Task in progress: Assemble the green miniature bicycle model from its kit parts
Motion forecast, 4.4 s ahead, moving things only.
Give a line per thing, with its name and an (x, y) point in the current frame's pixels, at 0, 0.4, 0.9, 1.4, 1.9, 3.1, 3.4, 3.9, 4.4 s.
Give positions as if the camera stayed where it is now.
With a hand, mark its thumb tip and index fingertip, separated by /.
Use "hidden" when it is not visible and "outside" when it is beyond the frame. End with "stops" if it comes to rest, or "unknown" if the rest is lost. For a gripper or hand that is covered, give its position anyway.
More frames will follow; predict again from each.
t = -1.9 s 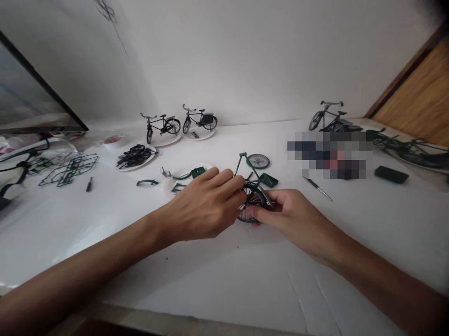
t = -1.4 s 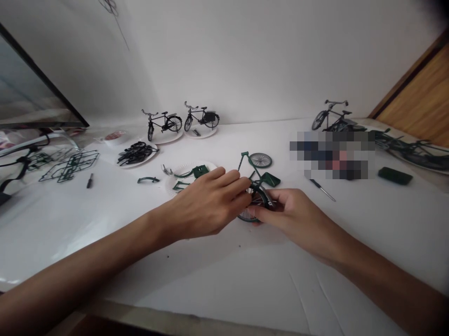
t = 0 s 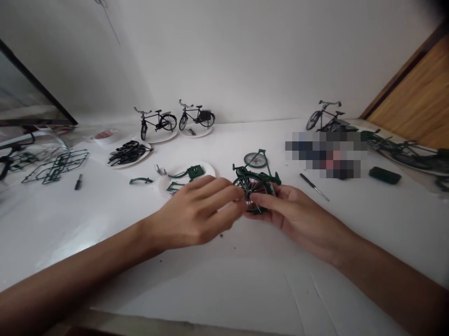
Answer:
green miniature bicycle frame with rear wheel: (257, 187) (247, 188) (245, 190) (247, 195) (244, 194) (244, 192) (244, 192) (242, 192) (242, 190)
miniature bicycle handlebar: (170, 174) (172, 170) (174, 167) (176, 165) hidden hidden hidden hidden hidden
left hand: (235, 209)/(240, 210) (204, 191)/(204, 188) (173, 172)/(176, 171) (166, 169)/(175, 167) (180, 175)/(185, 167) (170, 164)/(174, 167) (175, 169)/(180, 171) (183, 173)/(185, 171) (189, 173)/(188, 174)
right hand: (251, 192)/(249, 194) (247, 198)/(244, 201) (245, 198)/(249, 207) (247, 203)/(252, 213) (242, 199)/(249, 214) (243, 200)/(254, 215) (244, 201)/(252, 214) (242, 203)/(255, 216) (246, 201)/(256, 213)

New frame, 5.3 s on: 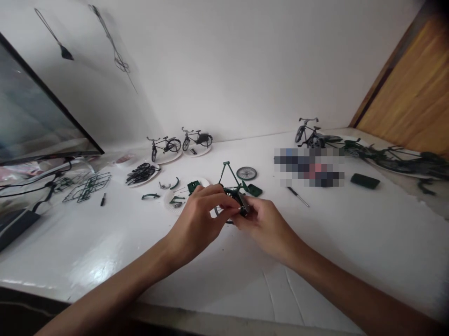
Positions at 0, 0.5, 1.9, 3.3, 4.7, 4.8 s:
green miniature bicycle frame with rear wheel: (233, 193) (233, 196) (231, 203) (225, 199) (246, 175) (242, 180)
left hand: (238, 207)/(241, 210) (235, 209)/(239, 215) (222, 213)/(233, 196) (176, 187)/(181, 180) (206, 249)/(217, 246) (213, 249)/(218, 252)
right hand: (231, 214)/(230, 212) (233, 219)/(230, 217) (226, 216)/(224, 215) (230, 202)/(230, 214) (247, 180)/(249, 187) (242, 187)/(245, 194)

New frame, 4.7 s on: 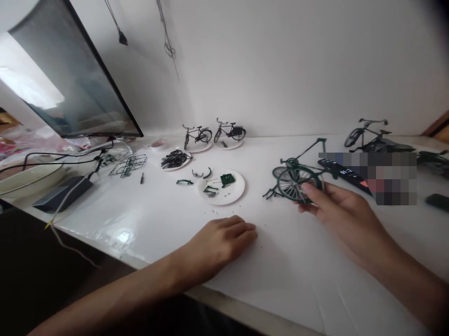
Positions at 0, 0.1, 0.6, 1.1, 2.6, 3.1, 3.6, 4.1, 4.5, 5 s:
green miniature bicycle frame with rear wheel: (298, 177) (291, 182) (288, 186) (284, 189) (280, 194) (276, 196) (283, 198) (281, 199) stops
left hand: (250, 246)/(259, 244) (257, 247)/(259, 251) (247, 226)/(252, 227) (242, 218)/(248, 223) (267, 204)/(270, 195) (267, 203)/(267, 196) (270, 204)/(275, 200) (273, 206)/(274, 199) (273, 209)/(279, 198) (277, 211)/(273, 194)
right hand: (301, 183)/(298, 190) (292, 189)/(290, 197) (289, 195)/(290, 206) (285, 196)/(288, 208) (279, 204)/(277, 208) (278, 206)/(276, 211) (280, 202)/(276, 208) (279, 203)/(270, 203) (278, 204)/(271, 209) (278, 205)/(269, 208)

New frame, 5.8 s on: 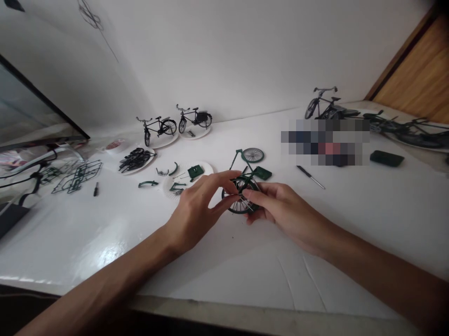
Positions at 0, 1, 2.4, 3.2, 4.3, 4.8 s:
left hand: (238, 196)/(241, 175) (236, 197)/(243, 170) (213, 210)/(246, 192) (237, 203)/(234, 189) (234, 199)/(239, 201) (233, 198)/(238, 200)
right hand: (242, 189)/(235, 194) (241, 190)/(235, 198) (242, 188)/(237, 198) (241, 189)/(234, 194) (240, 192)/(238, 204) (239, 191)/(237, 200)

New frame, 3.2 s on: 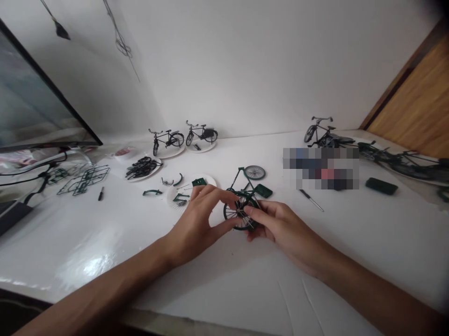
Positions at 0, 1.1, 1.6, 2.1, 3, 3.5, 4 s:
green miniature bicycle frame with rear wheel: (243, 203) (242, 206) (242, 204) (243, 203) (242, 206) (247, 219) (259, 272)
left hand: (239, 219)/(237, 205) (236, 215)/(241, 217) (236, 214)/(240, 216) (241, 216)/(242, 212) (240, 215)/(244, 215) (246, 235)/(247, 253) (278, 269)/(297, 293)
right hand: (244, 206)/(236, 210) (242, 209)/(240, 220) (242, 207)/(239, 216) (243, 206)/(238, 213) (243, 209)/(241, 219) (248, 234)/(251, 247) (259, 240)/(262, 233)

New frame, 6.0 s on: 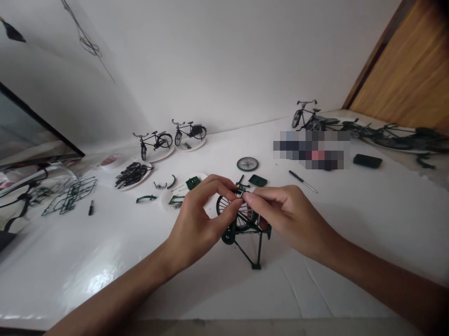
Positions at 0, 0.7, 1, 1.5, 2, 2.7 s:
green miniature bicycle frame with rear wheel: (244, 222) (245, 225) (235, 218) (245, 204) (239, 184) (239, 180)
left hand: (242, 201)/(239, 205) (241, 203)/(237, 206) (239, 204)/(244, 188) (230, 200)/(230, 197) (218, 187)/(218, 190) (214, 182)/(217, 188)
right hand: (246, 195)/(264, 221) (247, 198)/(268, 223) (238, 214)/(246, 215) (251, 192)/(245, 180) (268, 163)/(266, 156) (251, 180)/(245, 183)

